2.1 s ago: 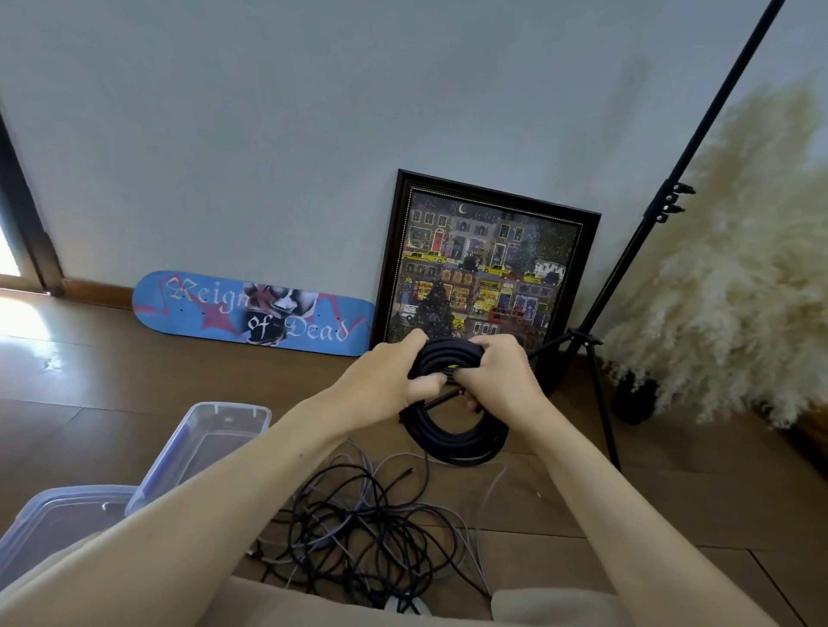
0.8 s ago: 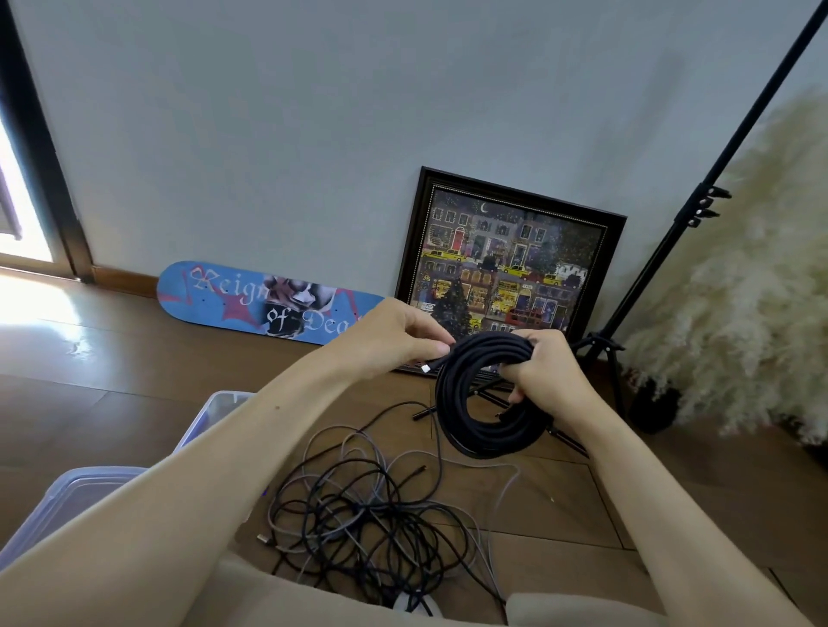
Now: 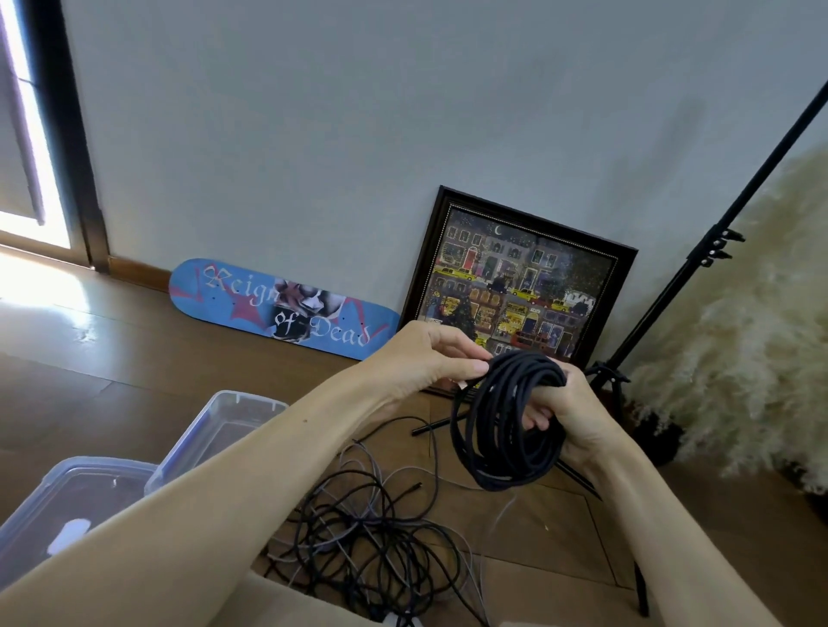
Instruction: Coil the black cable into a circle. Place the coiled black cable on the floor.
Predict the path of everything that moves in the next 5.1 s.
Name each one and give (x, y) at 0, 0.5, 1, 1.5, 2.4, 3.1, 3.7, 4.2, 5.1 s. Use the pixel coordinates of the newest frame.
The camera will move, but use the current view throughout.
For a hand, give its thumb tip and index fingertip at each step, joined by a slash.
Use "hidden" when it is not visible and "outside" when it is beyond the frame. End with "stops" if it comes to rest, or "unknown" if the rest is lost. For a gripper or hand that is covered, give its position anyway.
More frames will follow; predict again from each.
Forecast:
thick black cable bundle: (507, 420) (504, 428) (522, 416) (530, 406) (524, 412) (486, 445) (239, 469) (146, 549) (169, 543)
left hand: (486, 366)/(491, 361) (465, 369)/(479, 365) (487, 375)/(497, 374) (507, 364)/(518, 364) (477, 369)/(482, 368) (468, 375)/(447, 390) (237, 452)/(242, 443) (131, 557)/(133, 566) (154, 546)/(122, 564)
right hand: (512, 396)/(505, 381) (505, 409)/(495, 393) (521, 394)/(533, 392) (512, 374)/(504, 381) (508, 395)/(527, 383) (490, 417)/(479, 413) (261, 448)/(261, 443) (185, 529)/(199, 522) (202, 560)/(221, 548)

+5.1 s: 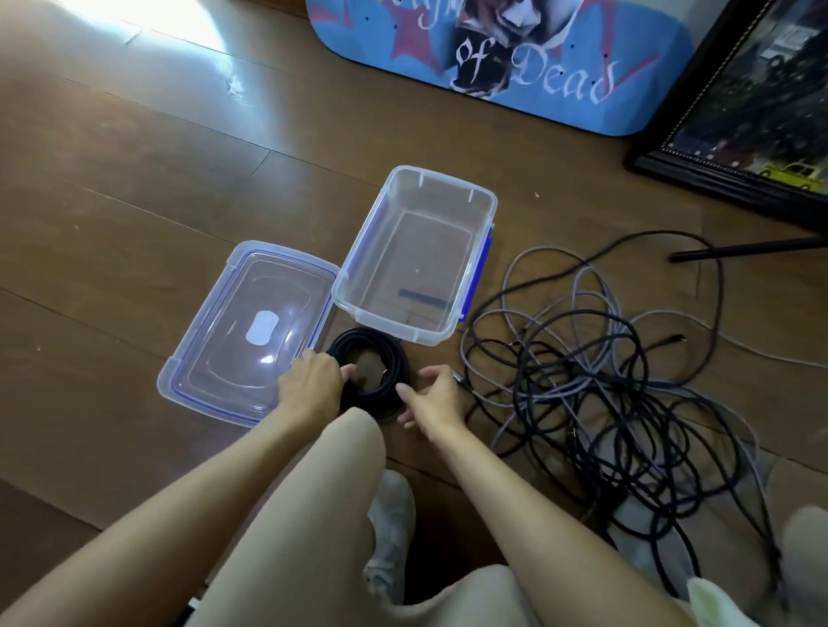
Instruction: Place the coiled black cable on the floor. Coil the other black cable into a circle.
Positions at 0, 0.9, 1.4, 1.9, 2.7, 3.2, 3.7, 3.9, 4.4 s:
thick black cable bundle: (367, 370) (397, 381) stops
black cable with plug ends: (615, 427) (615, 427) (664, 395) (684, 411) (720, 388) hidden outside outside hidden
left hand: (350, 359)/(322, 368) (569, 426)/(546, 399) (576, 380)/(569, 351) (615, 397)/(621, 347) (697, 317)/(682, 256) unknown
right hand: (402, 385)/(420, 374) (572, 483)/(557, 411) (690, 431)/(680, 430) (749, 423)/(804, 420) (804, 280)/(762, 278) unknown

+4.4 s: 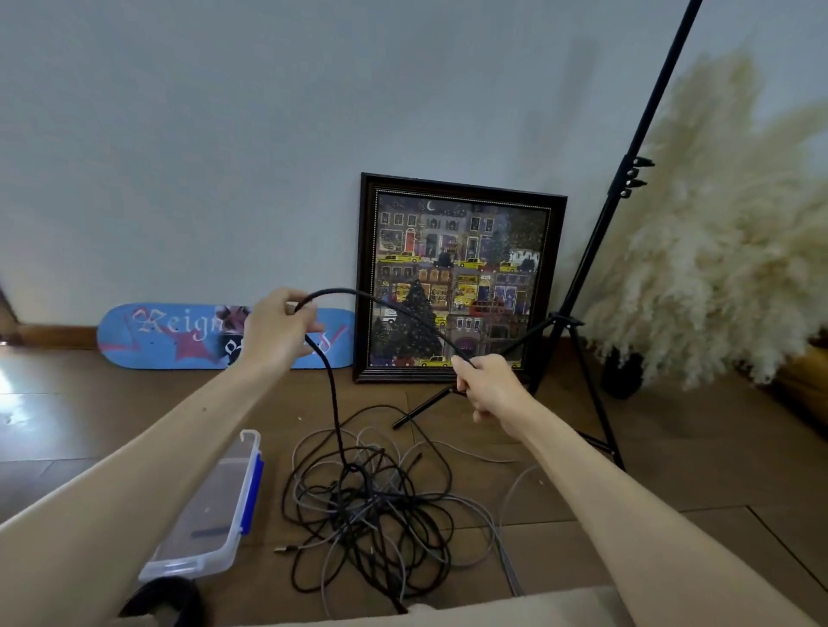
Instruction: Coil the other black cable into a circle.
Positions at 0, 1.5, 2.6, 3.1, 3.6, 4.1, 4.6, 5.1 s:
black cable with plug ends: (330, 368) (461, 371) (440, 365) (458, 372) (463, 385) (439, 383) (408, 389) (429, 400)
left hand: (308, 303)/(313, 298) (452, 398)/(459, 417) (442, 367)/(431, 342) (448, 324)/(447, 342) (472, 337)/(491, 399) (456, 353)/(437, 407) (433, 330)/(431, 377) (456, 367)/(467, 365)
right hand: (453, 359)/(458, 387) (441, 347)/(416, 310) (450, 313)/(427, 389) (408, 428)/(409, 448) (423, 440)/(409, 471) (402, 415)/(407, 440) (414, 355)/(415, 396) (437, 334)/(436, 370)

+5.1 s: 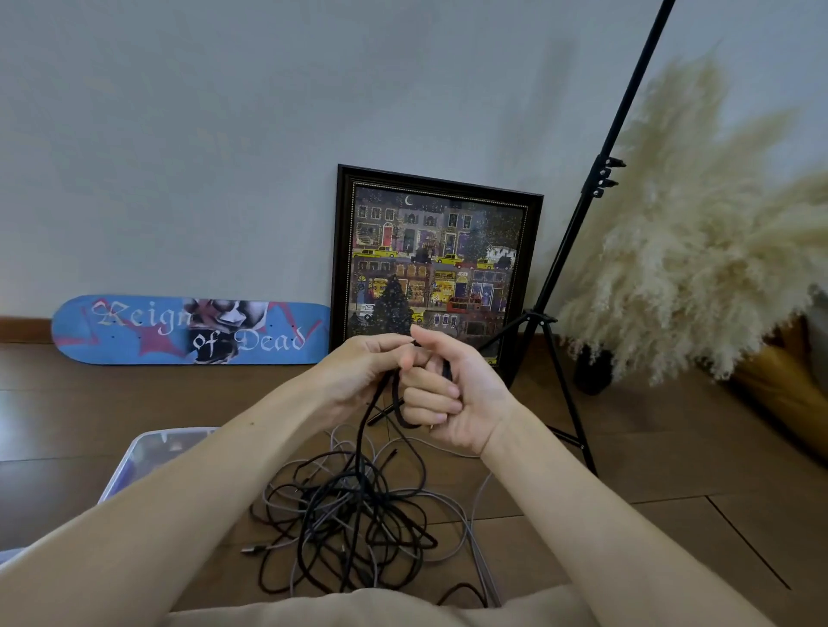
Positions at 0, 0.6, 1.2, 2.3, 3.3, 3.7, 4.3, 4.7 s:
black cable with plug ends: (399, 394) (422, 385) (435, 384) (442, 349) (401, 381) (471, 354) (446, 363) (405, 381)
left hand: (426, 361)/(437, 359) (426, 351)/(444, 354) (428, 414)/(430, 430) (419, 405)/(414, 413) (336, 395)/(359, 392) (296, 412)/(323, 374) (379, 311)/(392, 317) (371, 316)/(380, 310)
right hand: (407, 327)/(403, 364) (437, 312)/(408, 347) (484, 289)/(480, 271) (393, 353)/(410, 395) (413, 336)/(408, 334) (466, 323)/(457, 327) (414, 388)/(424, 396) (363, 441)/(368, 476)

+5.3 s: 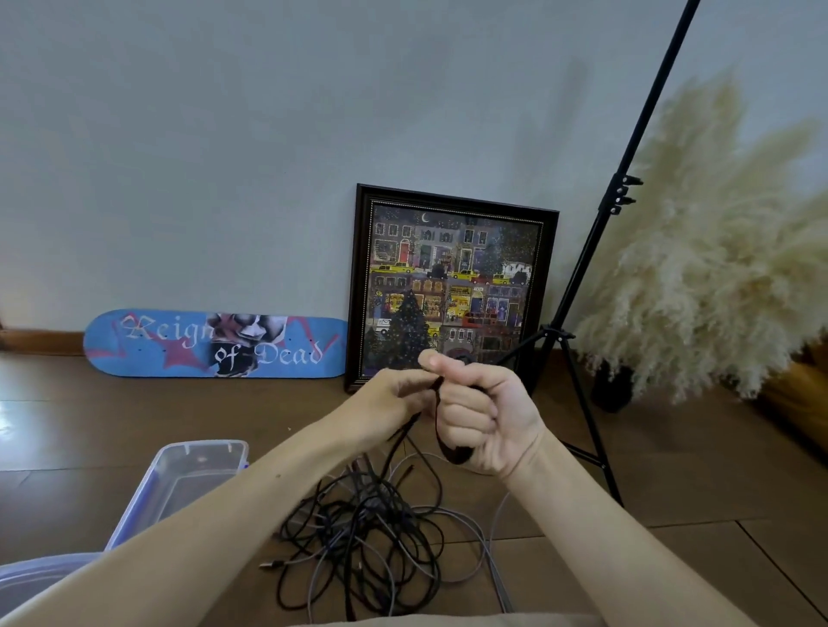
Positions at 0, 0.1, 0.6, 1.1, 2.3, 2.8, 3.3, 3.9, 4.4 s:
black cable with plug ends: (442, 424) (445, 412) (435, 406) (453, 399) (471, 383) (462, 396) (470, 387) (464, 378) (475, 366)
left hand: (434, 396)/(460, 390) (436, 393)/(457, 385) (419, 370)/(436, 369) (418, 366)/(436, 371) (432, 415)/(450, 401) (380, 377)/(401, 380) (432, 428)/(448, 436) (469, 465)/(466, 475) (432, 496)/(455, 481)

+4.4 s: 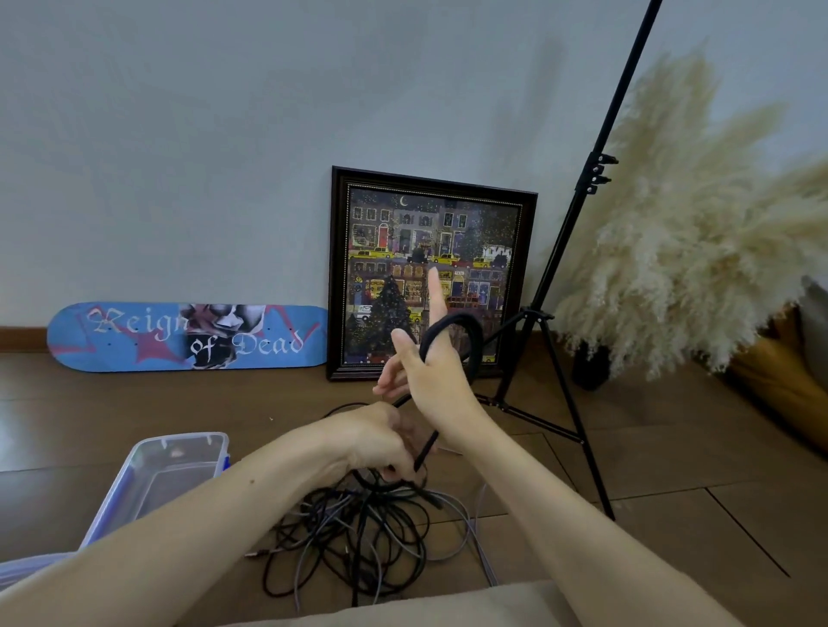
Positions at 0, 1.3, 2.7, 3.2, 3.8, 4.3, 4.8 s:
black cable with plug ends: (453, 346) (422, 371) (392, 420) (417, 413) (431, 404) (420, 407) (438, 390)
left hand: (412, 477)/(435, 462) (367, 402)/(377, 381) (370, 391)/(393, 390) (395, 398)/(402, 390) (373, 322)/(382, 330) (416, 357)/(426, 376) (414, 394)/(419, 386)
right hand: (393, 331)/(434, 269) (373, 360)/(389, 409) (378, 467)/(362, 489) (384, 406)/(374, 421) (408, 337)/(397, 386) (407, 343)/(421, 392) (441, 306)/(442, 366)

